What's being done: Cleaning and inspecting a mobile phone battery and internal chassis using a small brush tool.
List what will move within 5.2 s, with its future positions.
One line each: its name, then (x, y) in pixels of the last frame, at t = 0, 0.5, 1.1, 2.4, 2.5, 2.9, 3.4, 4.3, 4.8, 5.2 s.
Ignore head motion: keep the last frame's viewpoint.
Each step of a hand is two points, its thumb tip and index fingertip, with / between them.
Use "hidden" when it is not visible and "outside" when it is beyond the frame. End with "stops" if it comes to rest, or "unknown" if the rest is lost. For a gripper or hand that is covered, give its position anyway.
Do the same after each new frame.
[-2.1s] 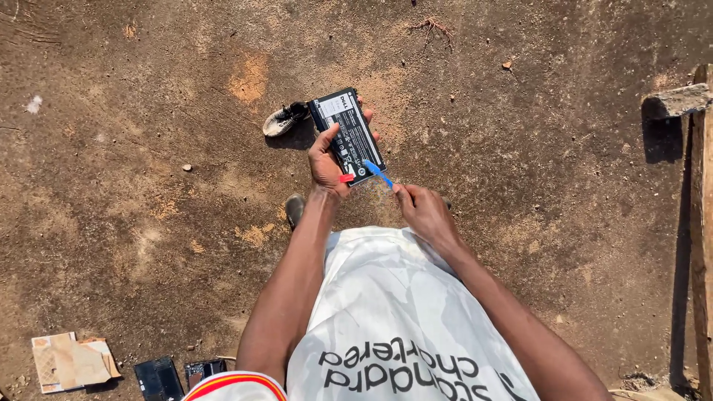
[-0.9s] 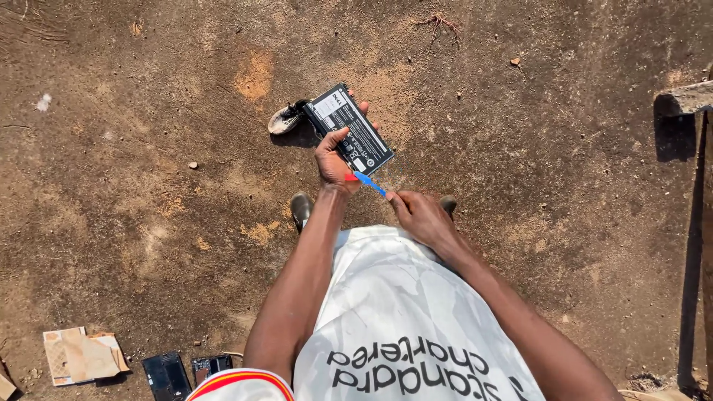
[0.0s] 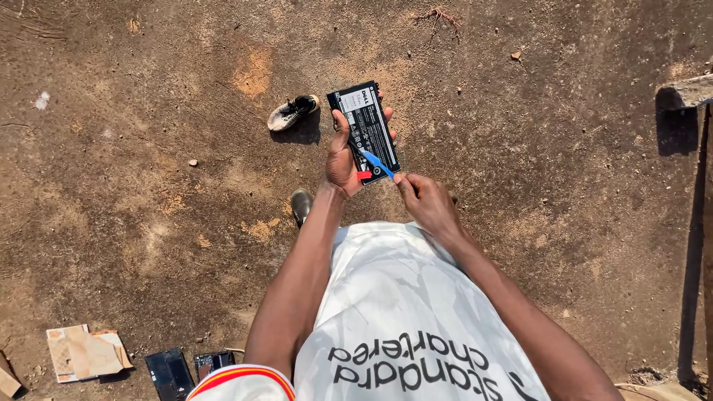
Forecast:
black Dell battery: (364, 131) (366, 136) (375, 145) (387, 159) (386, 158) (384, 160) (382, 157) (385, 161) stops
blue toothbrush: (383, 167) (398, 146) (382, 160) (410, 134) (415, 137) (423, 145) (412, 160) (419, 141) (408, 140) (403, 137)
left hand: (332, 113)/(377, 96) (334, 115)/(379, 101) (335, 116)/(393, 112) (356, 125)/(407, 137) (352, 126)/(403, 135) (351, 124)/(402, 131) (347, 123)/(399, 129) (353, 125)/(405, 134) (352, 125)/(406, 136) (355, 126)/(409, 138)
right hand: (399, 181)/(403, 200) (415, 162)/(415, 179) (405, 170)/(408, 182) (426, 147)/(427, 167) (430, 151)/(433, 172) (438, 156)/(446, 180) (430, 166)/(441, 187) (434, 151)/(444, 168) (425, 150)/(437, 169) (420, 148)/(428, 165)

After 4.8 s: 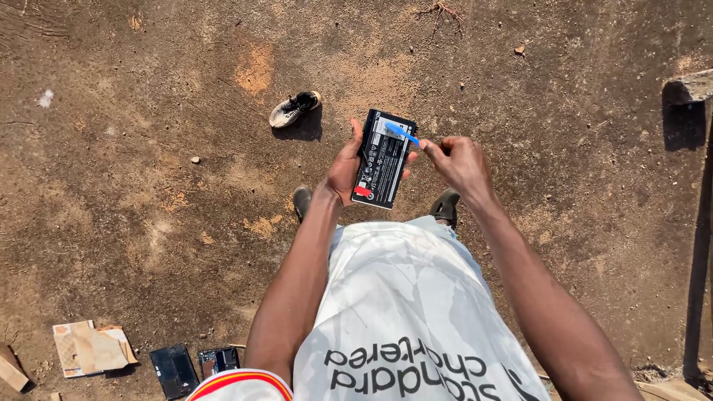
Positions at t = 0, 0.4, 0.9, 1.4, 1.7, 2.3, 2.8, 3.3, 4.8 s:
black Dell battery: (384, 158) (385, 159) (385, 157) (386, 155) (382, 153) (380, 147) (375, 146) (372, 142) (369, 141)
blue toothbrush: (408, 136) (402, 134) (383, 160) (386, 157) (380, 170) (402, 155) (414, 154) (382, 188) (390, 163)
left hand: (349, 122)/(404, 132) (353, 122)/(408, 135) (345, 118)/(402, 131) (345, 118)/(405, 134) (338, 118)/(404, 124) (359, 117)/(403, 121) (339, 114)/(393, 112) (331, 113)/(387, 108) (327, 114)/(386, 112)
right hand: (425, 146)/(437, 166) (420, 144)/(428, 162) (401, 165)/(407, 175) (404, 165)/(412, 184) (398, 175)/(408, 194) (418, 167)/(428, 188) (428, 164)/(439, 184) (400, 192)/(415, 207) (408, 170)/(418, 184)

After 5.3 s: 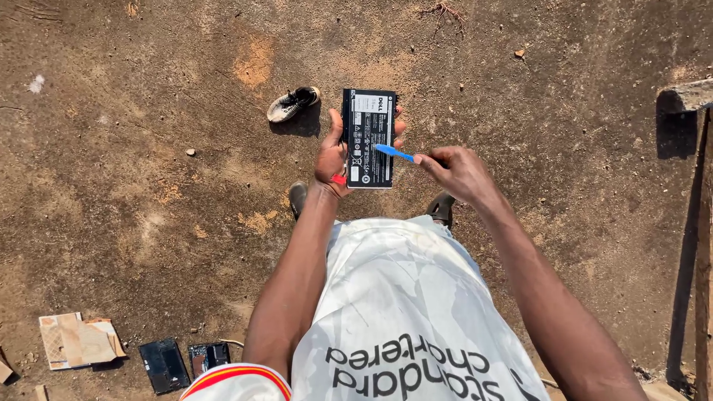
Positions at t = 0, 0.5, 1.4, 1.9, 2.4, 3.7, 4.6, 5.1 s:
black Dell battery: (370, 138) (363, 139) (357, 133) (359, 135) (371, 139) (383, 149) stops
blue toothbrush: (400, 154) (396, 174) (386, 176) (399, 174) (401, 148) (407, 112) (394, 139) (405, 115)
left hand: (330, 109)/(389, 106) (320, 108)/(379, 101) (316, 107)/(372, 99) (316, 108)/(375, 99) (331, 108)/(388, 105) (355, 114)/(404, 129) stops
right hand: (419, 161)/(429, 177) (417, 178)/(431, 190) (406, 180)/(416, 195) (418, 174)/(429, 185) (418, 149)/(429, 162) (428, 118)/(438, 138) (415, 142)/(422, 154) (423, 125)/(434, 144)

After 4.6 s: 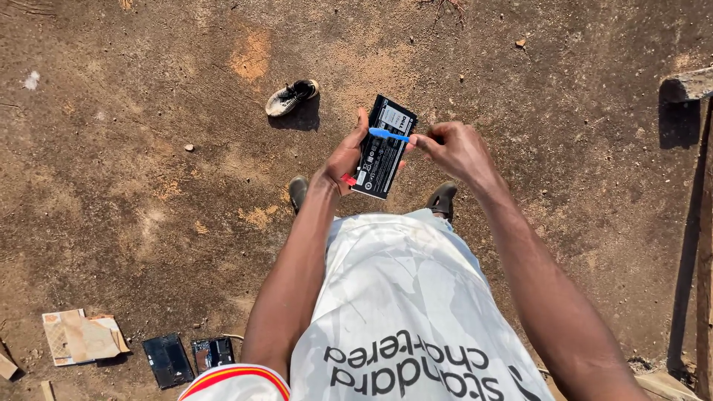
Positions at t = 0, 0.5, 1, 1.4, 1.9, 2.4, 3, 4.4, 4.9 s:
black Dell battery: (384, 147) (385, 149) (383, 145) (377, 138) (358, 134) (366, 136) (380, 144) (379, 142) (375, 138)
blue toothbrush: (396, 136) (407, 112) (397, 135) (400, 134) (391, 176) (377, 157) (395, 125) (385, 173) (384, 183)
left hand: (359, 112)/(404, 127) (360, 113)/(405, 125) (351, 108)/(403, 123) (340, 106)/(394, 109) (312, 106)/(370, 94) (321, 106)/(384, 103) (341, 109)/(399, 116) (339, 111)/(394, 113) (335, 109)/(392, 110)
right hand: (417, 139)/(424, 151) (425, 121)/(436, 141) (416, 144)/(426, 160) (418, 142)/(428, 156) (411, 177)/(424, 187) (400, 159)/(409, 169) (415, 133)/(427, 151) (405, 173)/(417, 182) (402, 182)/(416, 192)

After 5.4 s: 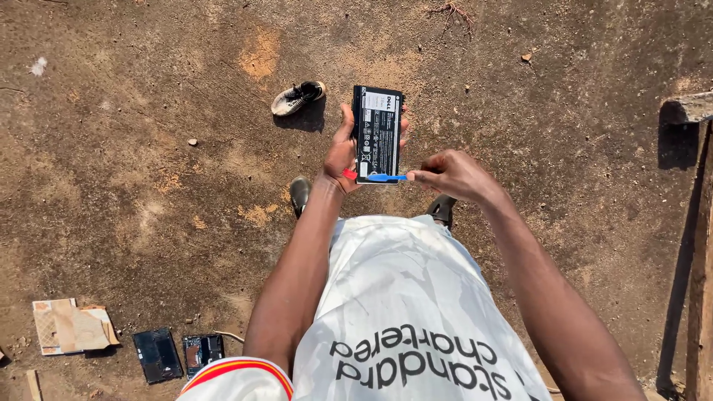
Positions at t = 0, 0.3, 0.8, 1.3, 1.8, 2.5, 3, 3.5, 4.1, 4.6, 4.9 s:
black Dell battery: (378, 135) (383, 139) (386, 143) (383, 140) (381, 135) (377, 143) (374, 148) (376, 152) (382, 158) stops
blue toothbrush: (393, 178) (412, 115) (408, 112) (403, 145) (403, 148) (392, 142) (390, 145) (387, 153) (394, 149) (391, 147) (383, 147)
left hand: (340, 106)/(395, 109) (347, 107)/(401, 112) (354, 110)/(403, 123) (349, 108)/(398, 113) (347, 107)/(385, 112) (370, 118)/(383, 121) (344, 105)/(396, 108) (336, 105)/(397, 102) (351, 105)/(409, 114) (349, 107)/(407, 112) (345, 105)/(407, 112)
right hand: (412, 175)/(427, 188) (431, 124)/(438, 143) (425, 121)/(429, 141) (421, 149)/(432, 167) (422, 155)/(425, 169) (403, 152)/(390, 169) (402, 157)/(398, 179) (402, 163)/(407, 176) (412, 154)/(420, 163) (413, 155)/(411, 165) (407, 151)/(405, 155)

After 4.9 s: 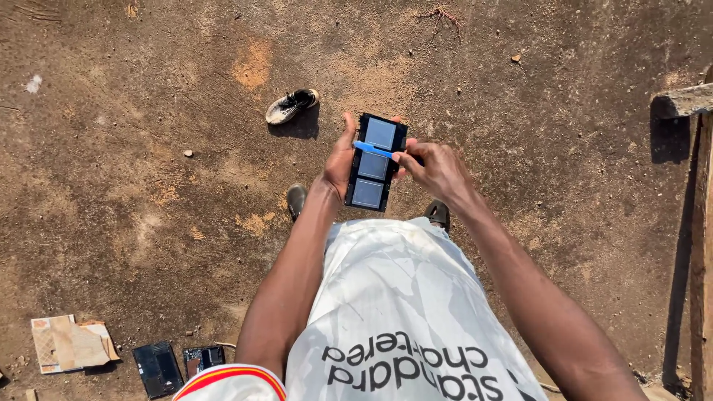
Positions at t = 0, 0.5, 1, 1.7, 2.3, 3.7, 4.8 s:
black Dell battery: (374, 163) (371, 153) (369, 152) (375, 158) (363, 149) (354, 135) (347, 122)
blue toothbrush: (379, 151) (367, 174) (391, 145) (390, 151) (388, 166) (366, 178) (393, 139)
left hand: (340, 112)/(401, 117) (330, 110)/(391, 110) (328, 107)/(388, 102) (342, 109)/(399, 113) (319, 106)/(377, 96) (303, 104)/(367, 89) (302, 106)/(357, 86)
right hand: (402, 155)/(401, 159) (384, 177)/(386, 181) (408, 156)/(418, 175) (413, 159)/(420, 167) (405, 172)/(419, 188) (379, 184)/(384, 184) (407, 156)/(408, 176)

